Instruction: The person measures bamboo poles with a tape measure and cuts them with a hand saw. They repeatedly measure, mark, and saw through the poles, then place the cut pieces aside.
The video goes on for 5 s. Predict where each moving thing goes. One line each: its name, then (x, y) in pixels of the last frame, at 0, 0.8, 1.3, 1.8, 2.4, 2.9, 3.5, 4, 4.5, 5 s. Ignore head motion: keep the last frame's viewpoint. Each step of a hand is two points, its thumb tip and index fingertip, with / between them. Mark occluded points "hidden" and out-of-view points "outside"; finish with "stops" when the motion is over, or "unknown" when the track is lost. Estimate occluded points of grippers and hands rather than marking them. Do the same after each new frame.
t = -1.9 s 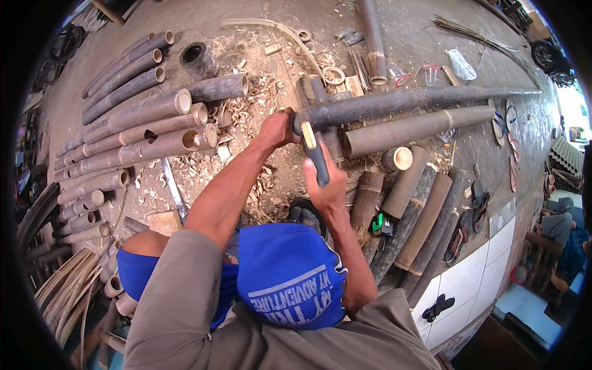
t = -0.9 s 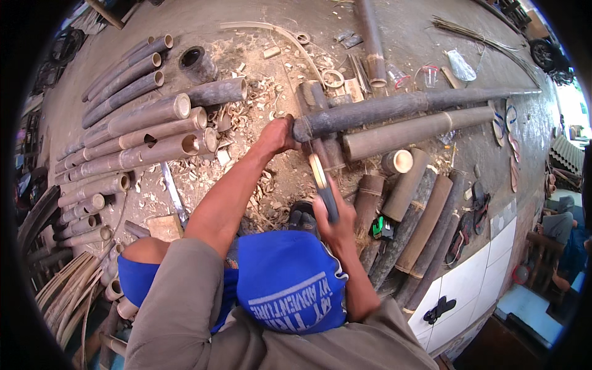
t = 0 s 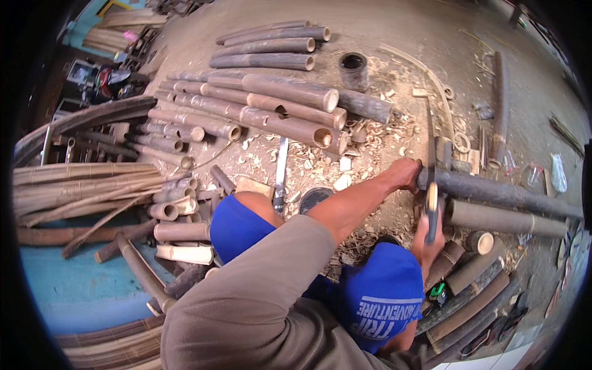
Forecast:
hand saw with black and orange handle: (432, 176) (428, 213) (422, 210) (425, 206) (427, 180) (426, 188) (423, 210) (418, 204) stops
long dark bamboo pole: (504, 195) (500, 198) (510, 194) (518, 197) (516, 200) (513, 199) (515, 198) (511, 195) (517, 196) (512, 197)
left hand: (414, 194)/(416, 172) (417, 195)/(418, 176) (406, 192)/(405, 172) (409, 190)/(407, 169) (408, 192)/(408, 171) (409, 192)/(407, 171) (407, 186)/(404, 167) (402, 186)/(401, 169) (405, 190)/(403, 173) (410, 193)/(412, 174)
right hand: (426, 217)/(438, 204) (416, 247)/(428, 234) (406, 253)/(423, 238) (406, 247)/(424, 233) (411, 213)/(428, 200) (409, 220)/(426, 208) (396, 253)/(416, 238) (393, 243)/(413, 228) (400, 241)/(416, 227) (411, 235)/(424, 221)

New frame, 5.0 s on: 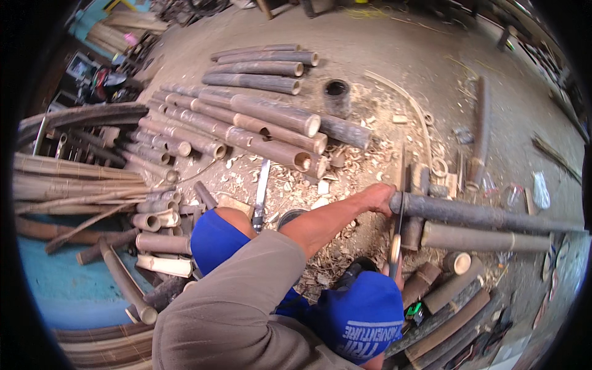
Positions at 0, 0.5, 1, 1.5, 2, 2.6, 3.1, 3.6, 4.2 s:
hand saw with black and orange handle: (399, 225) (403, 208) (405, 206) (402, 228) (408, 200) (495, 280) (487, 306) stops
long dark bamboo pole: (490, 217) (491, 221) (492, 218) (490, 213) (497, 212) (497, 212) (506, 209) (462, 206) (443, 202)
short dark bamboo end piece: hidden hidden hidden hidden (385, 201) (419, 132) (452, 135) stops
left hand: (388, 215)/(390, 198) (390, 215)/(393, 194) (387, 211)/(389, 190) (389, 201)/(391, 180) (379, 214)/(384, 190) (436, 190)/(432, 159) (426, 207)/(429, 184) (297, 188)/(313, 165) (318, 198)/(327, 172)
right hand: (387, 256)/(400, 243) (393, 243)/(407, 231) (387, 247)/(403, 235) (376, 274)/(394, 262) (386, 240)/(403, 229) (457, 320)/(465, 314) (449, 317)/(469, 319) (427, 311)/(442, 315) (423, 307)/(426, 308)

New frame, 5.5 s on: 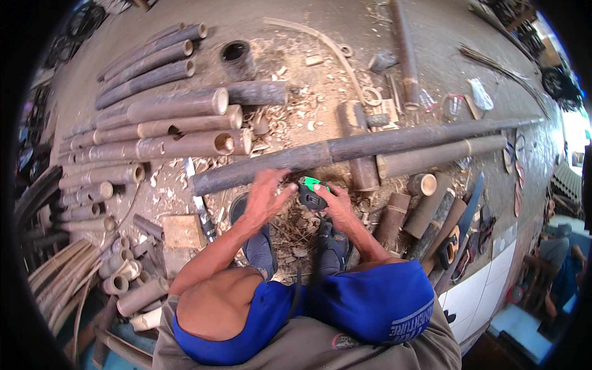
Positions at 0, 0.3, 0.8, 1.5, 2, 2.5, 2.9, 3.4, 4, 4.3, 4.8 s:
long dark bamboo pole: (375, 144) (361, 146) (361, 146) (361, 146) (361, 146) (361, 146) (364, 143) (364, 144) (365, 147) (364, 144) (378, 141)
green and black tape measure: (312, 192) (308, 194) (301, 198) (361, 150) (358, 152) (358, 152) (357, 152) (357, 151) (358, 155) (358, 149) (351, 132)
left hand: (295, 190)/(287, 171) (295, 193)/(296, 192) (284, 193)/(282, 194) (196, 180)/(197, 186) (278, 166)/(265, 151) (303, 159)/(292, 149) (304, 159)/(289, 150) (303, 160)/(290, 142) (303, 163)/(291, 146) (302, 162)/(290, 140) (298, 159)/(283, 126)
right hand: (317, 186)/(311, 187) (300, 200)/(306, 186) (299, 208)/(295, 182) (361, 156)/(354, 138) (357, 157)/(350, 141) (358, 159)/(350, 141) (356, 159)/(349, 140) (356, 157)/(350, 140) (356, 160)/(349, 143) (355, 157)/(349, 141) (347, 140)/(347, 116)

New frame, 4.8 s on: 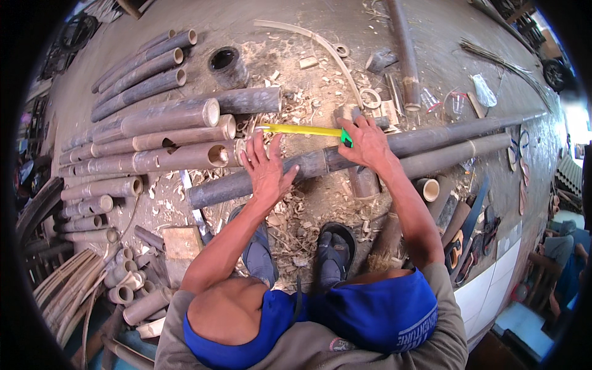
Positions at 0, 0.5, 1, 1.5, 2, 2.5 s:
hand saw with black and orange handle: (471, 220) (471, 220) (472, 219) (474, 221) (374, 216) (368, 207)
long dark bamboo pole: (375, 150) (399, 146) (415, 137) (404, 142) stops
green and black tape measure: (347, 138) (355, 233) (354, 246) (354, 246) (354, 246) hidden
left hand: (294, 168)/(276, 135) (288, 167)/(271, 155) (324, 153)/(298, 149) (333, 154)/(307, 147) (334, 154)/(314, 143) (333, 155)/(314, 146)
right hand: (343, 147)/(343, 120) (351, 236)/(365, 216) (427, 255)/(450, 242) (448, 256)/(462, 246) (367, 266)/(381, 243) (359, 246)/(372, 222)

